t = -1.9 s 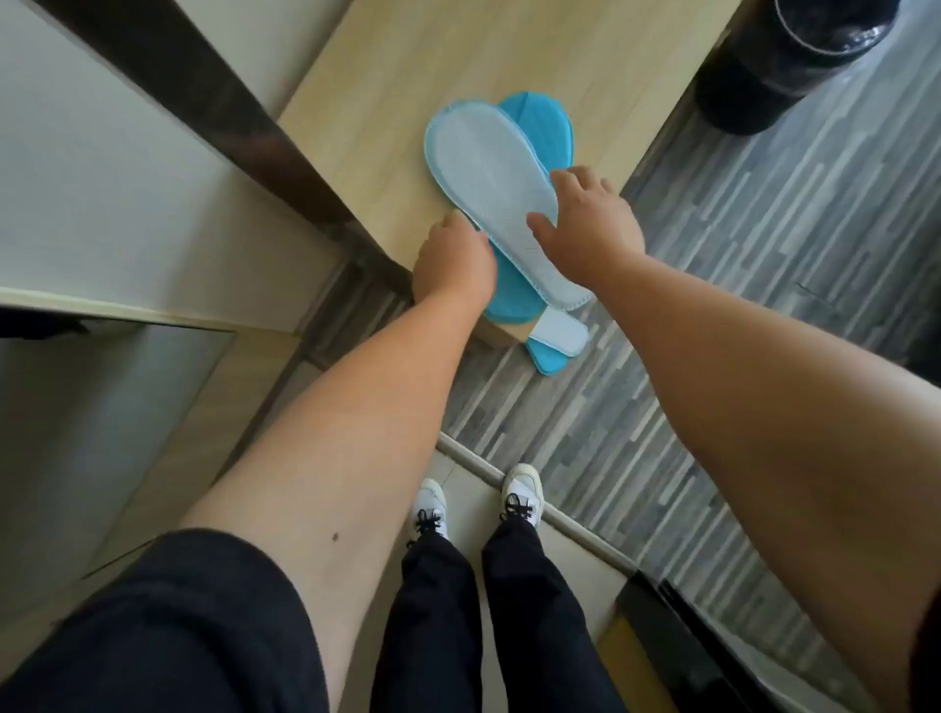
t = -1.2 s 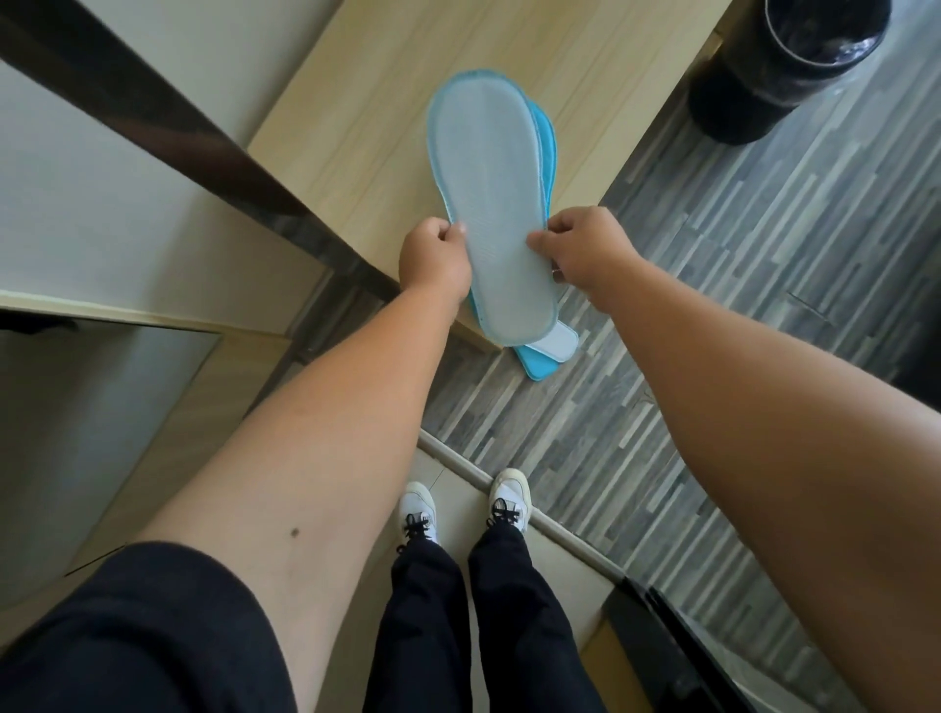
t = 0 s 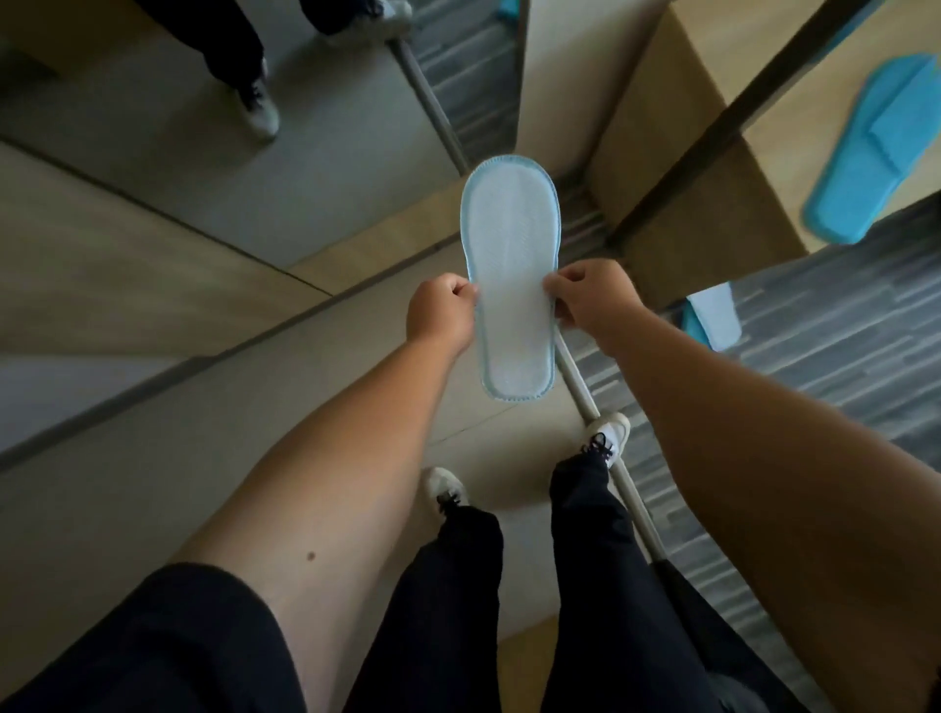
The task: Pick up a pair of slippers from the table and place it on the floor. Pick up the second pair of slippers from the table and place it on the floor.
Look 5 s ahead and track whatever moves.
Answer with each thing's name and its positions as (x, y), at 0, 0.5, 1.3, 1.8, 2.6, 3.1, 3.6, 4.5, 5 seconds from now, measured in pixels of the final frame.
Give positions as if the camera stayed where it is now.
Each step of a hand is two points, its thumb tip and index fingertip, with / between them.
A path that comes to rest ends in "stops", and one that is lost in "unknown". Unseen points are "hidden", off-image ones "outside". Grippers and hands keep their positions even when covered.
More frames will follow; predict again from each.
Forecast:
blue slipper with white sole: (513, 276) (408, 312) (451, 295) (471, 290) (492, 281) (492, 281) (483, 260) stops
left hand: (472, 287)/(476, 300) (378, 320)/(383, 332) (454, 301)/(460, 303) (459, 290)/(465, 294) (474, 283)/(472, 286) (477, 284)/(473, 287) (463, 311)/(452, 309) (540, 305)/(536, 264) (671, 281)/(671, 236)
right hand: (547, 278)/(545, 292) (436, 308)/(437, 316) (462, 304)/(463, 307) (482, 284)/(481, 287) (504, 268)/(509, 269) (504, 266)/(510, 265) (505, 287)/(513, 276) (575, 308)/(604, 273) (687, 297)/(719, 262)

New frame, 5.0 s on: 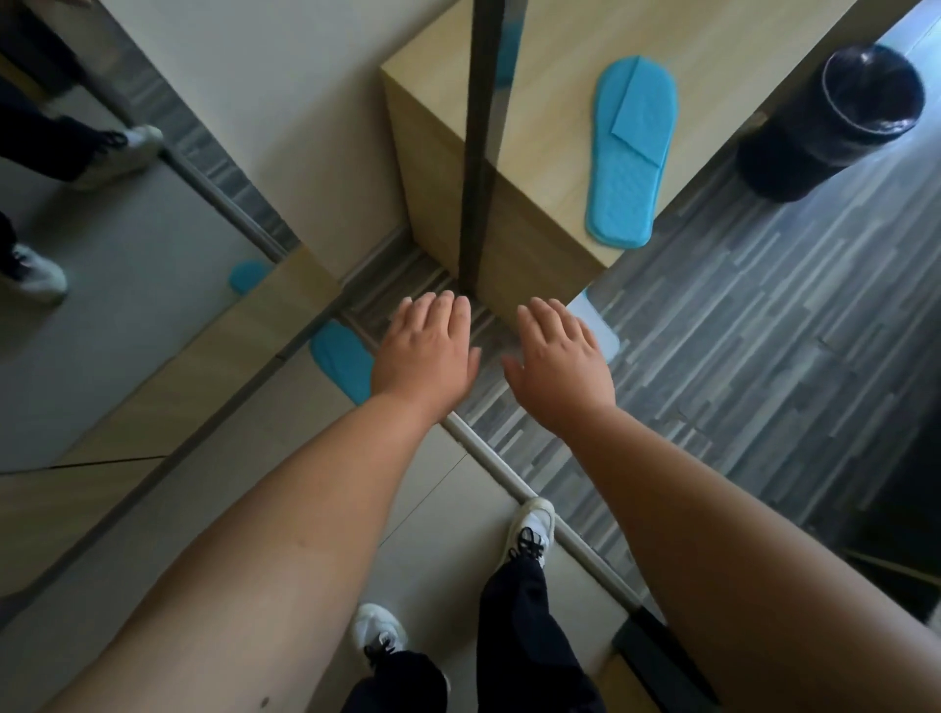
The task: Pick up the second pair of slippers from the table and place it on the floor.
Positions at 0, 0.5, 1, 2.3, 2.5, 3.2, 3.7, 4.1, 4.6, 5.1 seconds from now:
blue slipper with white sole: (631, 151) (631, 151) (630, 153) (379, 390) (284, 451) (296, 444) (305, 426) (303, 428) stops
left hand: (475, 344)/(458, 295) (596, 220)/(573, 179) (598, 126)/(585, 132) (333, 380)/(338, 400) (232, 454)/(241, 472) (267, 455)/(274, 459) (279, 436)/(284, 441) (278, 436)/(282, 443) (277, 437)/(282, 443) (272, 437)/(267, 443)
right hand: (503, 354)/(523, 304) (642, 217)/(667, 186) (665, 150)/(665, 161) (402, 357)/(413, 378) (296, 422)/(309, 441) (302, 423)/(309, 430) (312, 409)/(318, 415) (310, 408)/(316, 411) (310, 409)/(317, 412) (302, 405)/(321, 398)

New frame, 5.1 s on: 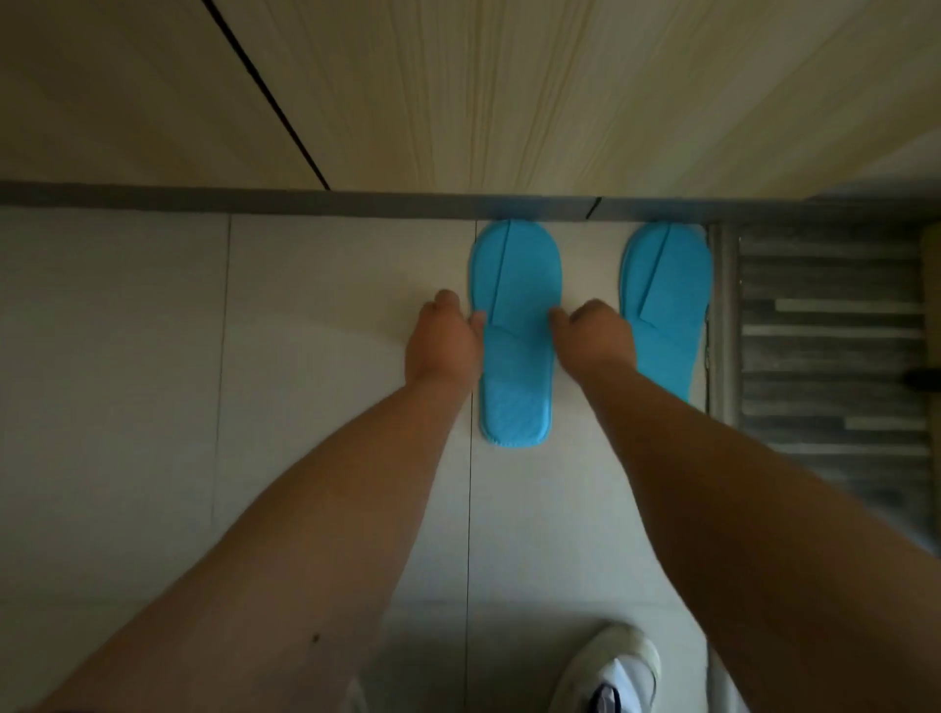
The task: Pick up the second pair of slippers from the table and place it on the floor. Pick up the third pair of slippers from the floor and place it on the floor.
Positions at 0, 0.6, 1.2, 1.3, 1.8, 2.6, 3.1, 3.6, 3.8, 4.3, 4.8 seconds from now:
left hand: (478, 311)/(456, 310) (594, 523)/(546, 366) outside outside outside outside outside outside outside unknown
right hand: (556, 308)/(578, 322) (764, 469)/(825, 339) outside outside outside outside outside outside outside unknown

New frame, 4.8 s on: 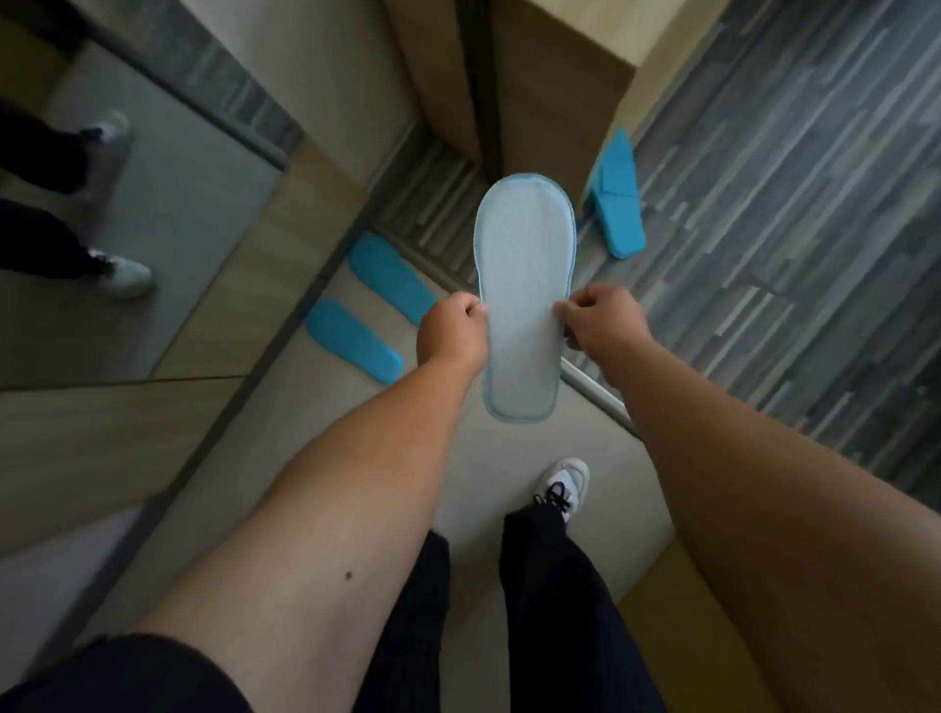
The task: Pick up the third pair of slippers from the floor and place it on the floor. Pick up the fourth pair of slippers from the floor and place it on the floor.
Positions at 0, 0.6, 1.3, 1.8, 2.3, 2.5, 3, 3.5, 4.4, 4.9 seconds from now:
blue slipper with white sole: (523, 297) (171, 498) (147, 521) (239, 487) (274, 453) (278, 442) (286, 438) (277, 432) stops
left hand: (479, 307)/(484, 319) (152, 522)/(166, 529) (158, 529)/(185, 523) (211, 500)/(230, 499) (256, 463)/(265, 472) (260, 451)/(265, 459) (266, 450)/(271, 452) (259, 452)/(264, 456) (169, 527)/(150, 499) (284, 488)/(262, 447)
right hand: (558, 304)/(564, 316) (189, 488)/(196, 495) (168, 534)/(184, 529) (237, 464)/(249, 457) (271, 433)/(275, 433) (277, 422)/(279, 424) (285, 418)/(288, 419) (280, 412)/(300, 411) (210, 490)/(228, 447) (328, 464)/(352, 419)

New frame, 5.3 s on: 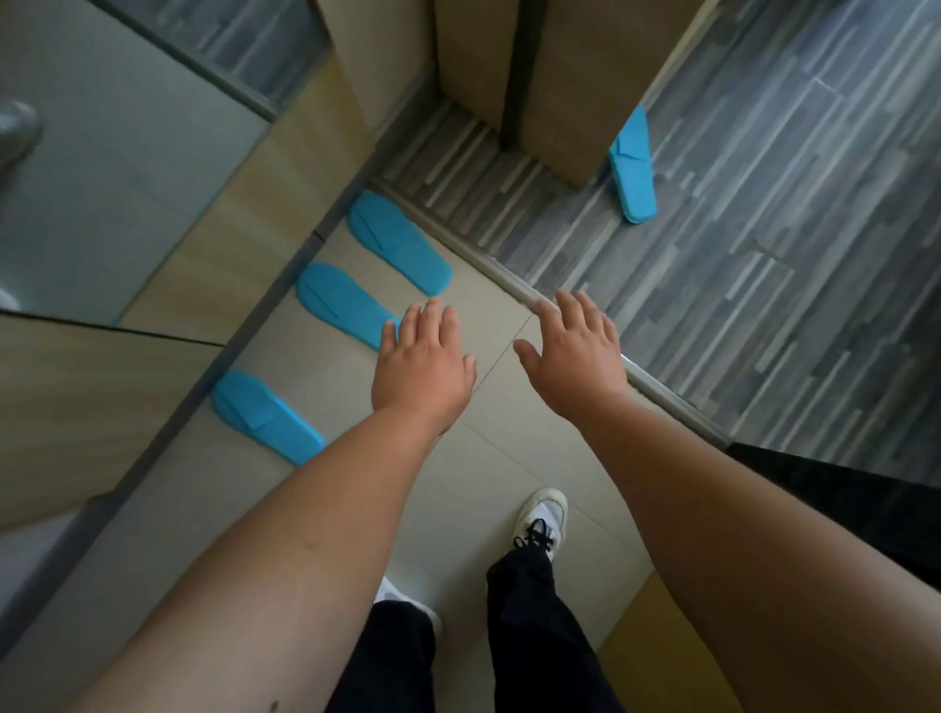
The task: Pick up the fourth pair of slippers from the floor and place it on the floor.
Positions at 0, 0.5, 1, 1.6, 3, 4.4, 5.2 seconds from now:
blue slipper with white sole: (634, 166) (634, 166) (634, 166) (634, 166) (764, 129) (320, 271) (101, 559)
left hand: (469, 349)/(444, 301) (642, 283)/(624, 236) (684, 215)/(669, 178) (669, 168)/(644, 159) (744, 109)/(732, 125) (258, 291)/(281, 316) (31, 606)/(60, 602)
right hand: (518, 338)/(544, 296) (692, 278)/(718, 245) (730, 204)/(754, 180) (703, 151)/(718, 133) (800, 117)/(800, 127) (337, 228)/(351, 238) (95, 518)/(113, 520)

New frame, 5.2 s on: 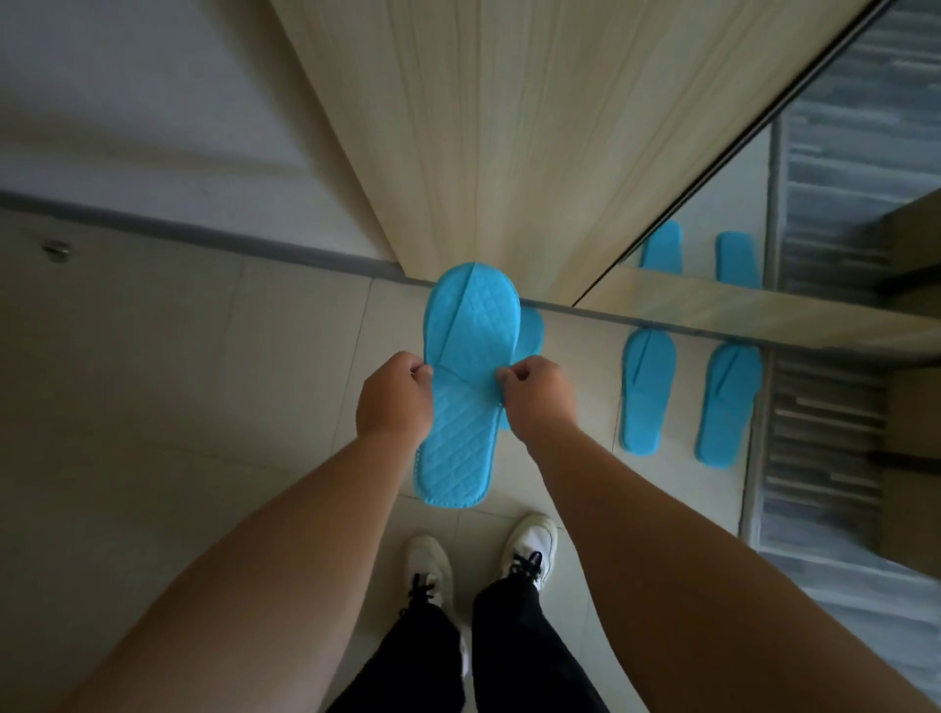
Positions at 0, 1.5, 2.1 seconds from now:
blue slipper with white sole: (466, 385) (445, 355) (444, 354)
left hand: (419, 361)/(422, 374) (422, 342)/(420, 351) (423, 336)/(420, 344)
right hand: (504, 367)/(504, 380) (464, 345)/(464, 351) (464, 343)/(465, 349)

